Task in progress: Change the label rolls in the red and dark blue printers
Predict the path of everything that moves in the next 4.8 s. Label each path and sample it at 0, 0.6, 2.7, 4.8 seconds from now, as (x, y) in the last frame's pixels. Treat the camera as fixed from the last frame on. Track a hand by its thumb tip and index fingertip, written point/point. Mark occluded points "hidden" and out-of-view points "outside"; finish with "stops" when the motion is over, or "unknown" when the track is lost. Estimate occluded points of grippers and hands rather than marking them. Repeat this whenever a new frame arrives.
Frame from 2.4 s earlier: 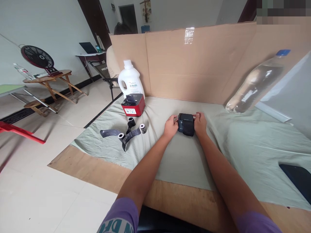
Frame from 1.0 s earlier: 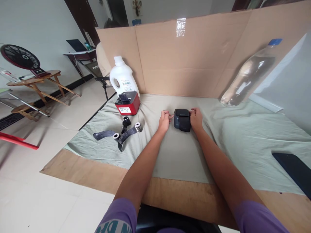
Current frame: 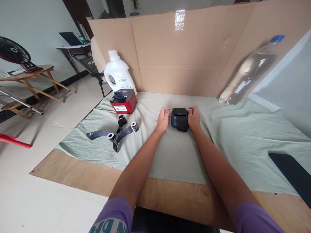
black label roll: (134, 127) (134, 127) (134, 127) (174, 104)
right hand: (190, 110)/(188, 109) (190, 110)/(187, 109) (135, 110)/(134, 108) (177, 102)/(179, 99)

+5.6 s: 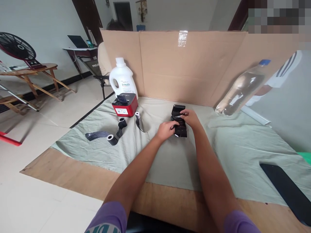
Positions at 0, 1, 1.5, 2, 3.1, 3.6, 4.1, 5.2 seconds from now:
dark blue label printer: (179, 121) (177, 127) (178, 127) (178, 126) (213, 116) (230, 127) (236, 128) (235, 126)
left hand: (173, 129)/(179, 126) (172, 136)/(178, 132) (170, 128)/(174, 123) (176, 121)/(173, 115) unknown
right hand: (181, 117)/(180, 115) (180, 119)/(180, 115) (178, 120)/(178, 116) (179, 120)/(180, 116) (230, 110)/(218, 110) (257, 122)/(239, 122) (256, 121)/(247, 119) (123, 112)/(130, 104)

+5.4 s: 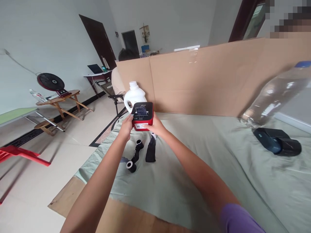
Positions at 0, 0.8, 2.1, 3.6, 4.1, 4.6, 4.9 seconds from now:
red label printer: (143, 116) (198, 140) (198, 142) (198, 140) (199, 142) stops
left hand: (134, 116)/(135, 113) (195, 147)/(186, 132) (187, 143)/(186, 139) (186, 143)/(187, 139) (186, 143)/(183, 133) stops

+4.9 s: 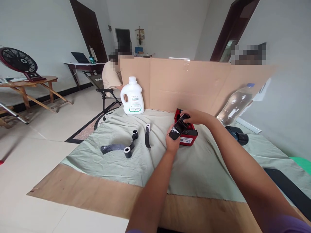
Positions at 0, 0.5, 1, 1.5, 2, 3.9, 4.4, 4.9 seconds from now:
black label roll: (135, 135) (135, 135) (135, 135) (135, 135) hidden (139, 124) (164, 126) (182, 126)
black label roll: (184, 120) (138, 116) (118, 136) stops
right hand: (183, 121)/(179, 117) (136, 118)/(135, 114) (117, 139)/(116, 135) (139, 129)/(134, 127) (127, 136)/(114, 133) (143, 126)/(142, 124) (162, 126)/(157, 125) (184, 125)/(180, 125)

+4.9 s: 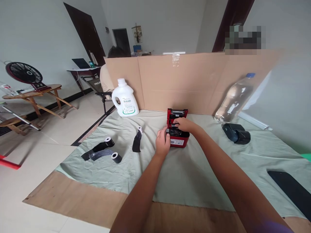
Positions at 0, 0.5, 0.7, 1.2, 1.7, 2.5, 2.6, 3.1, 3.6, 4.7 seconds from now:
red label printer: (178, 132) (178, 132) (179, 131) (178, 132) (177, 132) (177, 132) (177, 132) (177, 132) (177, 132) (125, 111)
left hand: (167, 134)/(168, 126) (172, 136)/(175, 132) (173, 135)/(176, 131) (174, 130)/(178, 129) (167, 126)/(166, 121) (168, 126)/(167, 128) (167, 126)/(167, 128) (168, 127)/(167, 127) (168, 128)/(168, 126) (118, 109)/(117, 110)
right hand: (176, 126)/(173, 125) (176, 125)/(173, 127) (193, 115)/(188, 115) (187, 115)/(185, 114) (187, 128)/(187, 121) (187, 127)/(187, 122) (187, 127)/(187, 122) (186, 129)/(186, 122) (187, 129)/(186, 123) (127, 119)/(130, 107)

